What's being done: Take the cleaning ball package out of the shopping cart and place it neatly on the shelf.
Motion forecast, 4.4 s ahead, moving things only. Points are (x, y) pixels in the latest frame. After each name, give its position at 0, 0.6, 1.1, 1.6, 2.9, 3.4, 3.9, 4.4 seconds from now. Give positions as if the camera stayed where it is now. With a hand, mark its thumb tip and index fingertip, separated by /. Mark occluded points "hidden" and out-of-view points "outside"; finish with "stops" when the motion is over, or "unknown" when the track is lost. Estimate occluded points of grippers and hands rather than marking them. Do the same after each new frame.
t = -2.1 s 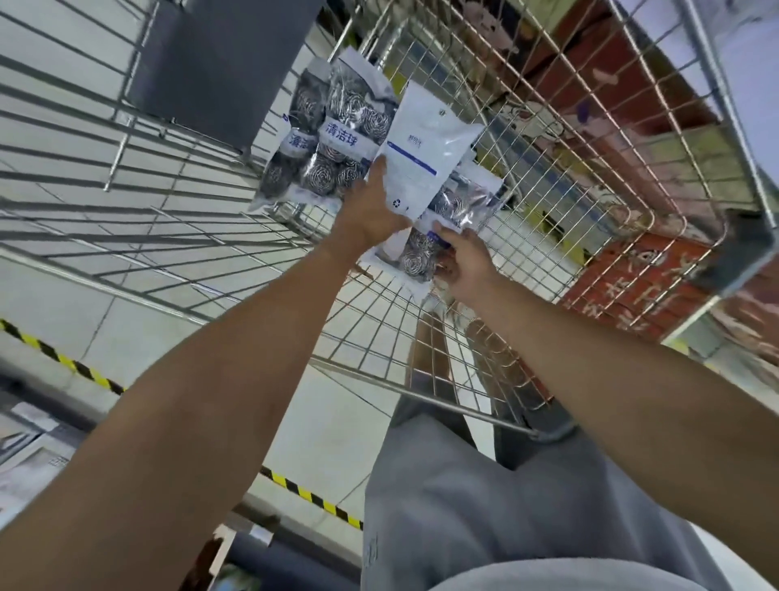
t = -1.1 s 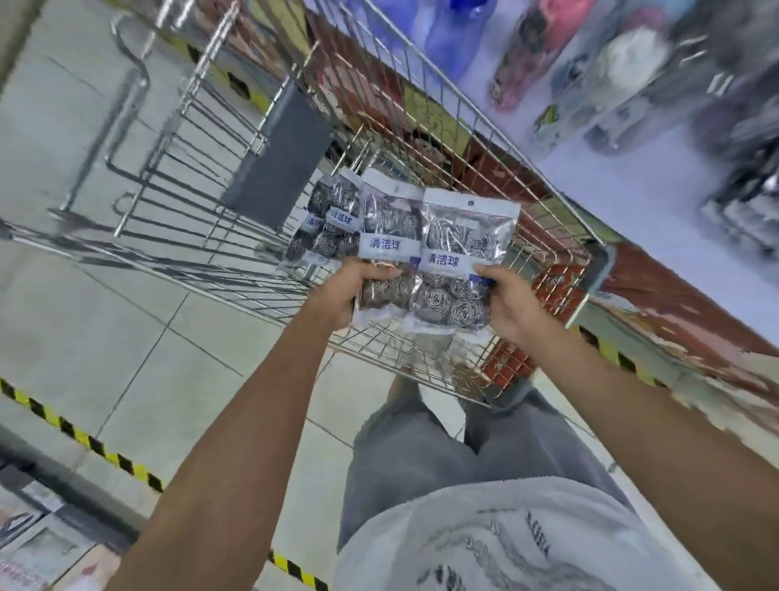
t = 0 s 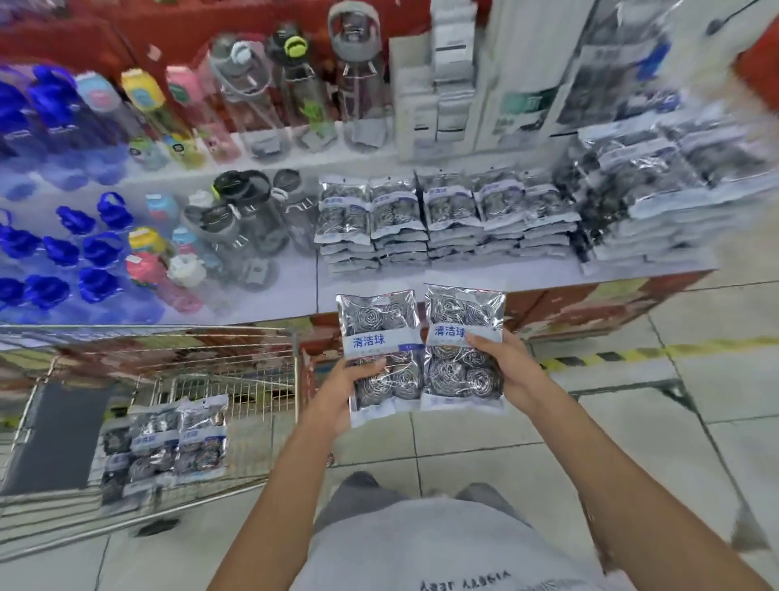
steel scourer package: (381, 353) (454, 273) (461, 209) (453, 196) (445, 197) stops
steel scourer package: (464, 346) (547, 274) (565, 211) (552, 191) (542, 184) stops
left hand: (389, 368)/(377, 354) (463, 280)/(457, 278) (472, 206)/(468, 212) (465, 193)/(453, 199) (448, 193)/(424, 177) (436, 202)/(414, 196) (400, 342)/(371, 353) (317, 460)/(292, 482)
right hand: (462, 333)/(472, 329) (548, 264)/(548, 267) (566, 187)/(587, 195) (549, 172)/(565, 175) (544, 177)/(558, 172) (504, 181)/(495, 167) (427, 268)/(406, 259) (316, 376)/(296, 368)

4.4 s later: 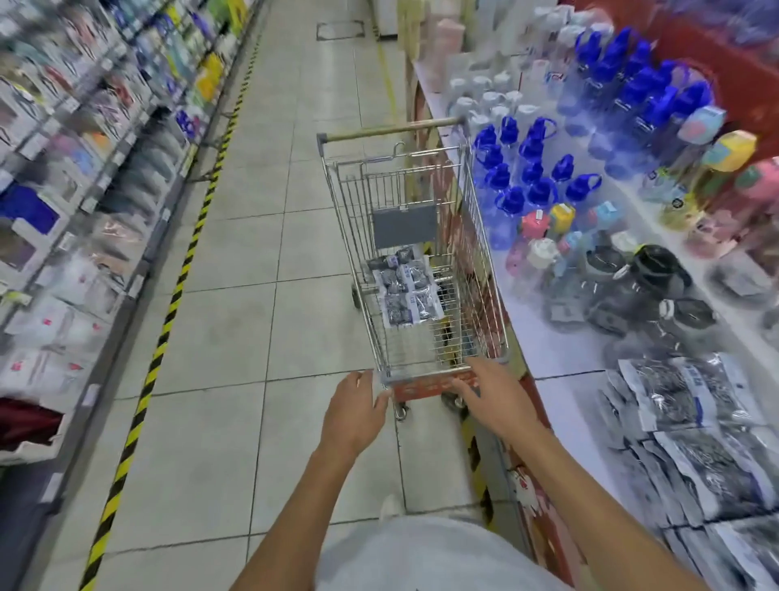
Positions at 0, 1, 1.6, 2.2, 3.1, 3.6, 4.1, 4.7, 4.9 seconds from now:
steel scourer package: (404, 279) (404, 279) (405, 281) (406, 292) (410, 282) (441, 327) (515, 427) (618, 463) (649, 458)
steel scourer package: (411, 307) (411, 307) (411, 307) (412, 308) (447, 306) (464, 374) (565, 557) outside outside
left hand: (384, 389)/(369, 372) (393, 262)/(388, 257) (389, 276)/(392, 270) (401, 285)/(397, 279) (410, 260)/(408, 260) (432, 302)/(430, 303) (526, 413)/(521, 406) (677, 475)/(649, 449) (725, 467)/(680, 426)
right hand: (453, 378)/(459, 360) (425, 281)/(432, 287) (413, 303)/(412, 314) (414, 301)/(416, 309) (449, 290)/(459, 303) (471, 350)/(498, 382) (580, 550)/(589, 572) outside outside

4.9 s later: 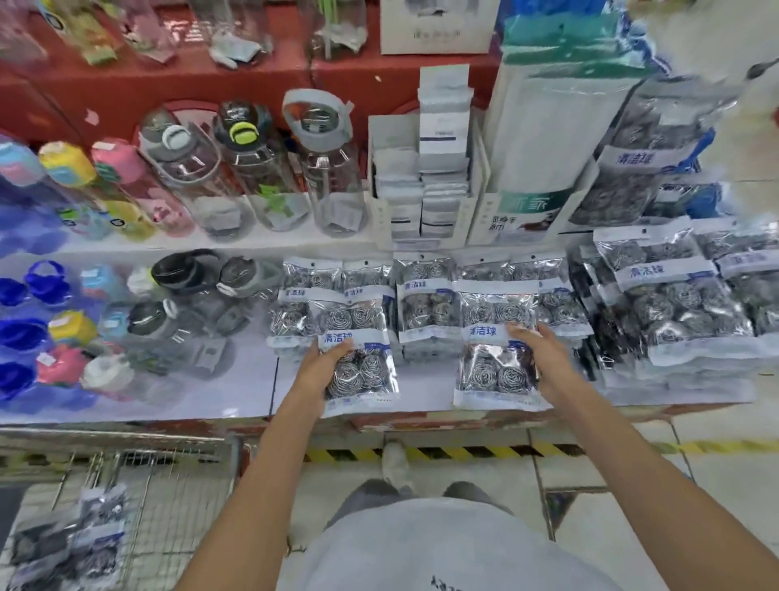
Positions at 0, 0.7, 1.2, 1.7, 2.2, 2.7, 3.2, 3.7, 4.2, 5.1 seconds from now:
steel scourer package: (354, 350) (366, 298) stops
steel scourer package: (499, 345) (492, 297) (490, 295) stops
left hand: (357, 333)/(329, 332) (365, 281)/(341, 283) (367, 278)/(344, 283) (357, 295)/(346, 295) (287, 418)/(266, 414) outside outside outside outside (16, 579)/(20, 581)
right hand: (504, 329)/(529, 321) (495, 277)/(521, 276) (491, 273)/(517, 270) (485, 299)/(498, 286) (373, 376)/(361, 347) (231, 546)/(215, 512) outside/(138, 557) (58, 552)/(73, 529) (73, 544)/(83, 543) (89, 524)/(99, 519)

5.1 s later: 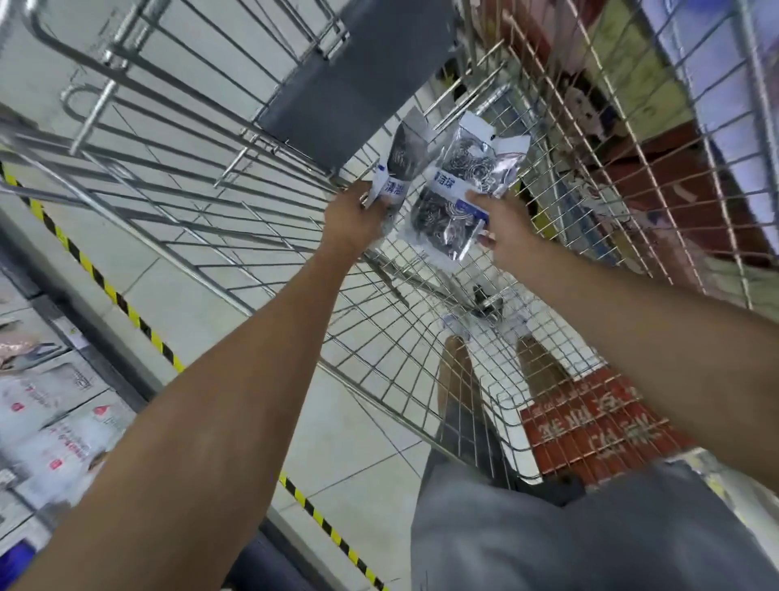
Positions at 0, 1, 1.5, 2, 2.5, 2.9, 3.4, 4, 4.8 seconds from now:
steel scourer package: (397, 174) (679, 585) outside outside outside outside outside outside outside
steel scourer package: (463, 195) outside outside outside outside outside outside outside outside
left hand: (387, 195)/(378, 189) outside/(623, 535) outside outside outside outside outside outside outside
right hand: (466, 197)/(474, 200) outside outside outside outside outside outside outside outside

